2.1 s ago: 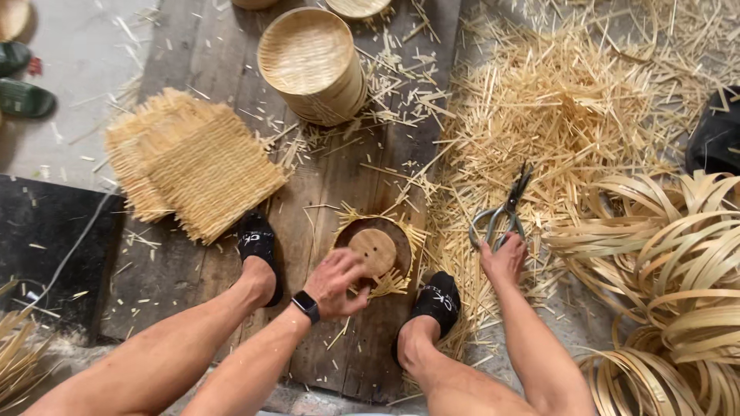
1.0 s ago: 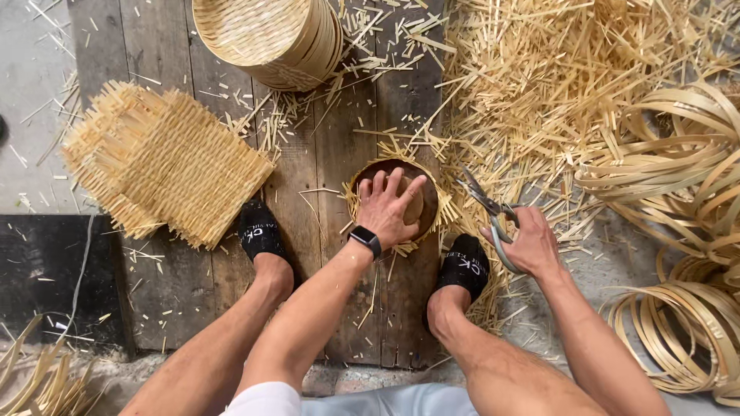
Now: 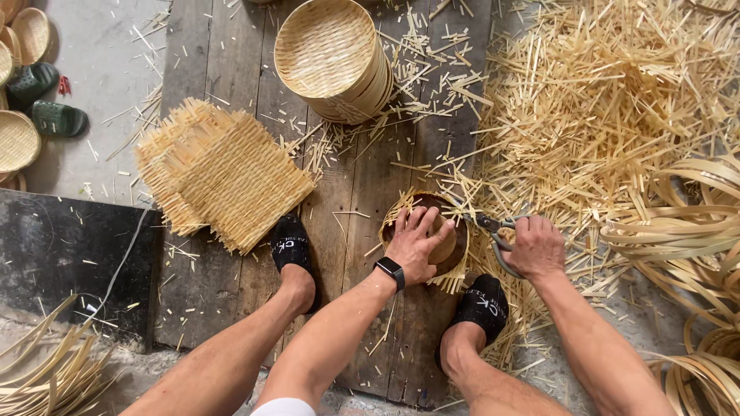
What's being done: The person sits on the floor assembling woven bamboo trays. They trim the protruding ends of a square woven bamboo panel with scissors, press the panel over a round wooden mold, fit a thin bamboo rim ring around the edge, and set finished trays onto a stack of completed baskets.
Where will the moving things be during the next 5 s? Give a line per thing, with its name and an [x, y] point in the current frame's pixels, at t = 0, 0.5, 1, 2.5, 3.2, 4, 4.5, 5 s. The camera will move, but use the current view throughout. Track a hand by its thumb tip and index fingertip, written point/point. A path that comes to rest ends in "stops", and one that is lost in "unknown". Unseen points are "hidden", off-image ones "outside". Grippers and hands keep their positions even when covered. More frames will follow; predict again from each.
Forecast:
large metal scissors: [495, 229] [491, 226] [483, 227] [496, 236] [485, 230] [486, 232] [486, 232] [551, 218]
left hand: [432, 268]/[453, 223] [450, 255]/[428, 208] [440, 261]/[434, 212] [434, 277]/[448, 225] [430, 277]/[455, 230] [428, 282]/[460, 246] [422, 281]/[454, 239] [414, 205]/[409, 205]

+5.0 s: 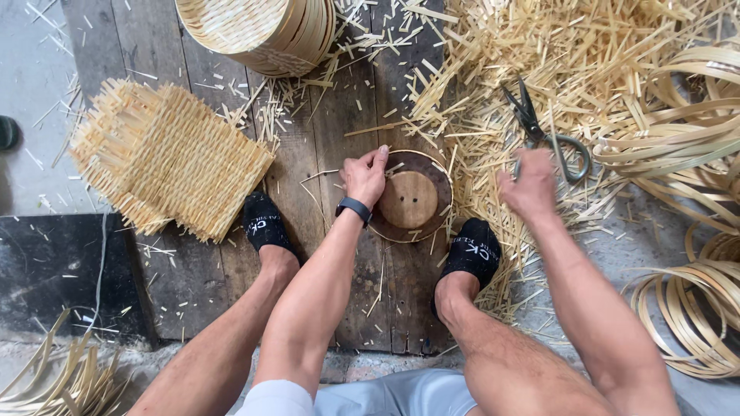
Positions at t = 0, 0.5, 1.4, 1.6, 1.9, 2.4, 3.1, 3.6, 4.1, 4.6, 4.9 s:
round dark wooden mold with knob: [408, 196] [419, 203] [411, 194] [412, 193] [417, 188] [475, 192] [437, 196] [431, 208] [412, 189] [399, 181] [399, 181]
round woven bamboo tray: [408, 196] [419, 203] [410, 195] [411, 194] [395, 177] [377, 189] [359, 90] outside outside stops
square woven bamboo panel: [197, 163] [197, 163] [197, 163] [197, 163] [197, 163] [197, 163] [197, 163] [197, 163] [197, 163] [197, 144] [187, 144]
left hand: [387, 149]/[383, 149] [407, 146]/[396, 141] [395, 225]/[395, 229] [397, 227]/[397, 229] [387, 222]/[374, 193] [332, 165]/[339, 163] [351, 160]/[371, 145] [258, 23]/[270, 11] [264, 121]/[241, 71] [246, 188]/[203, 150] [221, 176]/[214, 147]
right hand: [497, 176]/[515, 154] [453, 185]/[457, 187] [452, 213]/[456, 211] [448, 213]/[453, 213] [436, 215]/[458, 177] [501, 208]/[480, 182] [457, 212]/[450, 201] [480, 195]/[467, 213] [449, 205]/[435, 208] [428, 219]/[423, 224] [431, 217]/[426, 222]

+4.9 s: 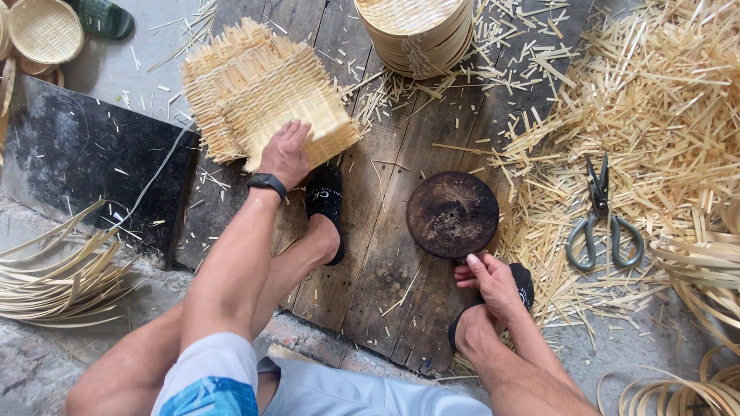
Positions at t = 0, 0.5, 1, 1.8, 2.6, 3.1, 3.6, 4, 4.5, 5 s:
square woven bamboo panel: [289, 109] [459, 219] [448, 223] [457, 221] stops
thin bamboo rim ring: hidden hidden hidden hidden hidden [618, 351] [591, 293] [573, 307] [567, 323] [553, 326]
small bunch of bamboo rings: outside outside outside outside [717, 396] [641, 366] outside stops
left hand: [302, 148]/[309, 121] [437, 281]/[461, 263] [404, 213]/[396, 200] [364, 191]/[333, 169] [363, 189]/[346, 170] [352, 189]/[334, 170] [513, 230]/[532, 234] [529, 300]/[549, 280] [548, 329]/[562, 305] [543, 301]/[550, 280]
right hand: [471, 258]/[463, 261] [496, 240]/[503, 234] [485, 243]/[495, 235] outside [620, 393]/[618, 390] [586, 371]/[586, 375] [695, 383]/[636, 377] [593, 337]/[629, 304] [587, 331]/[578, 304] [573, 313]/[576, 296]

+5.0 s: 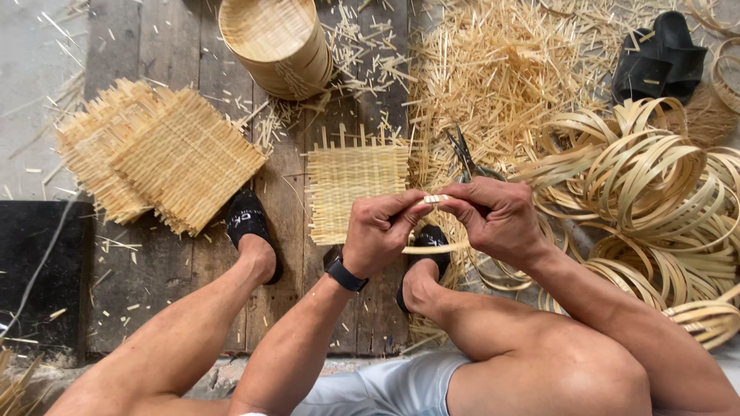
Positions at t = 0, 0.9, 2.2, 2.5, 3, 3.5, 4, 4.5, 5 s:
thin bamboo rim ring: [437, 222] [430, 242] [382, 191] [381, 166] [364, 174] [361, 202] stops
left hand: [426, 208]/[425, 193] [357, 134]/[375, 187] [325, 146]/[320, 165] [306, 148]/[327, 164] [301, 166]/[312, 161] [320, 199]/[316, 198] stops
right hand: [444, 205]/[440, 192] [384, 184]/[380, 181] [432, 137]/[451, 169] [447, 138]/[440, 167] [416, 162]/[416, 163] [400, 190]/[402, 185] stops

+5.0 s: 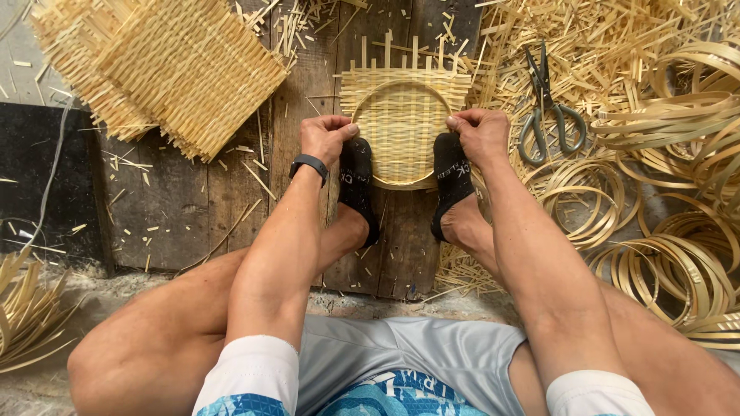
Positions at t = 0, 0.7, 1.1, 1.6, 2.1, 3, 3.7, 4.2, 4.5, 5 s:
large metal scissors: [546, 106] [546, 106] [546, 106] [546, 106] [537, 107] [539, 258] [581, 124] [548, 116] [511, 158] [487, 139]
round dark wooden mold with knob: hidden hidden hidden hidden [404, 129] [406, 141] [406, 139] [410, 133] [424, 141] [417, 139]
square woven bamboo panel: [404, 127] [423, 111] [407, 144] [407, 131] [407, 127] [407, 139] [406, 138] [411, 131] [425, 141] [418, 137]
thin bamboo rim ring: [402, 134] [417, 127] [407, 147] [406, 130] [405, 130] [405, 141] [405, 140] [409, 133] [422, 141] [416, 139]
left hand: [354, 127]/[351, 122] [402, 86]/[404, 80] [400, 84]/[399, 92] [421, 110]/[406, 89] [388, 171]/[388, 157] [429, 161]/[400, 109] [430, 159]/[399, 107] [432, 154]/[413, 99] [430, 171]/[443, 114] [431, 170]/[416, 111]
right hand: [450, 120]/[453, 115] [381, 187]/[379, 147] [417, 86]/[419, 92] [564, 95]/[568, 93] [510, 148]/[539, 124] [552, 255]/[558, 246] [583, 129]/[593, 128] [526, 140]/[545, 152] [500, 177]/[523, 169] [502, 143]/[516, 138]

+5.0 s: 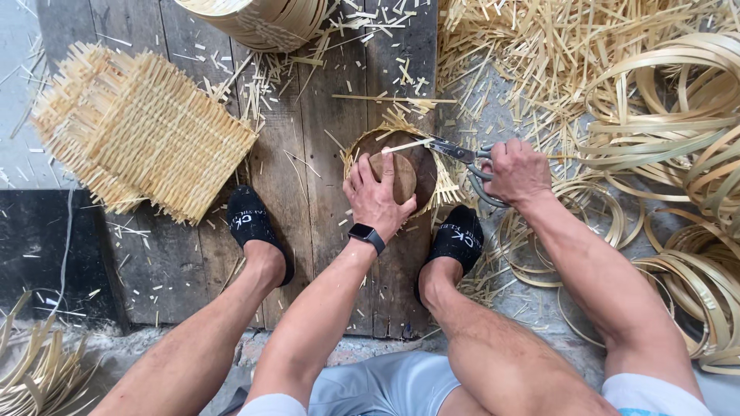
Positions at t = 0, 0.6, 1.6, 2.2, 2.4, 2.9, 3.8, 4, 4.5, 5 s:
large metal scissors: [472, 159] [459, 151] [456, 152] [453, 151] [453, 156] [461, 145] [459, 160] [452, 158] stops
round dark wooden mold with knob: [393, 173] [401, 184] [386, 171] [389, 176] [387, 181] [387, 179] [384, 178] [387, 178] [388, 185] [389, 190]
square woven bamboo panel: [394, 171] [401, 184] [386, 171] [388, 176] [386, 181] [386, 179] [384, 178] [387, 178] [388, 185] [389, 190]
thin bamboo rim ring: [392, 173] [399, 184] [386, 171] [389, 176] [386, 181] [387, 179] [384, 178] [387, 178] [388, 185] [389, 190]
left hand: [414, 200]/[388, 146] [399, 216]/[415, 158] [399, 200]/[382, 157] [413, 199]/[392, 149] [403, 207]/[396, 156] [409, 212]/[395, 159] [414, 206]/[394, 152] [414, 208]/[399, 153] [394, 226]/[417, 178] [390, 232]/[420, 194]
right hand: [487, 163]/[500, 157] [485, 161]/[497, 156] [473, 158]/[488, 156] [465, 171]/[491, 154] [476, 162]/[485, 155] [487, 159]/[501, 160] [481, 168]/[495, 163] [463, 176]/[488, 157] [465, 170]/[484, 159] [472, 168]/[489, 164]

